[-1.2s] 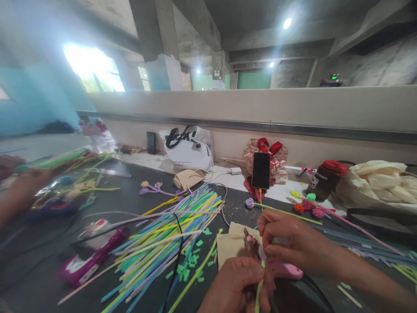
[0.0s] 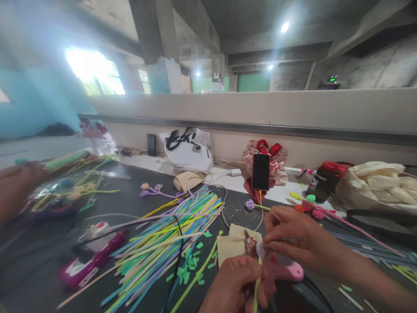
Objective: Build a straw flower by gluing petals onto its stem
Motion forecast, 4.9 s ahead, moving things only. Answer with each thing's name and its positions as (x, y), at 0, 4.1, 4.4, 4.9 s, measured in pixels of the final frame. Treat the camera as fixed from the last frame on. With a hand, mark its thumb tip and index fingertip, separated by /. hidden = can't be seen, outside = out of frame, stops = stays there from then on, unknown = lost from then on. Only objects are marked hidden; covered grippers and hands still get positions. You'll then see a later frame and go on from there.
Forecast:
lilac straw flower with yellow-green stem: (260, 261) (248, 245) (249, 248) (251, 249)
left hand: (260, 264)/(267, 281) (252, 251)/(254, 261) (253, 256)/(253, 267) (260, 256)/(254, 259)
right hand: (270, 240)/(268, 252) (273, 266)/(266, 267) (270, 258)/(260, 257) (350, 239)/(341, 237)

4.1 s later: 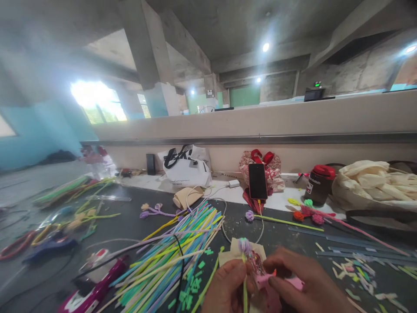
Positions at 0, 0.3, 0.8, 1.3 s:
left hand: (248, 264)/(253, 274) (250, 269)/(252, 282) (257, 268)/(253, 273) (258, 271)/(249, 276)
right hand: (272, 278)/(266, 280) (267, 270)/(258, 270) (341, 242)/(334, 241) (356, 301)/(354, 308)

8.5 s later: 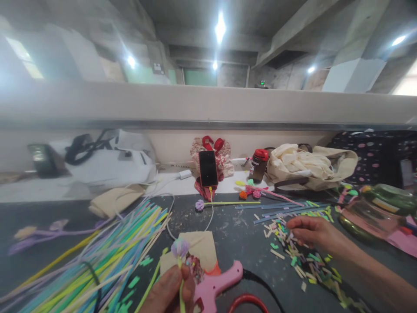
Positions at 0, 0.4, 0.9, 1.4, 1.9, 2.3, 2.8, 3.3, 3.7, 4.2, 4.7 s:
lilac straw flower with yellow-green stem: hidden hidden hidden (184, 265) (188, 266) (195, 272) (204, 283) (204, 283) stops
small lilac straw petal: hidden (266, 234) (257, 238) (193, 268) (192, 280) (199, 267) hidden hidden hidden hidden hidden
right hand: (289, 229)/(287, 230) (271, 234)/(271, 235) (259, 234)/(262, 241) (200, 264)/(202, 278) (190, 281)/(198, 289) (204, 262)/(210, 276) (202, 264)/(206, 273) (204, 266)/(205, 279) (206, 268)/(210, 279) (217, 263)/(211, 277) (217, 262)/(213, 273)

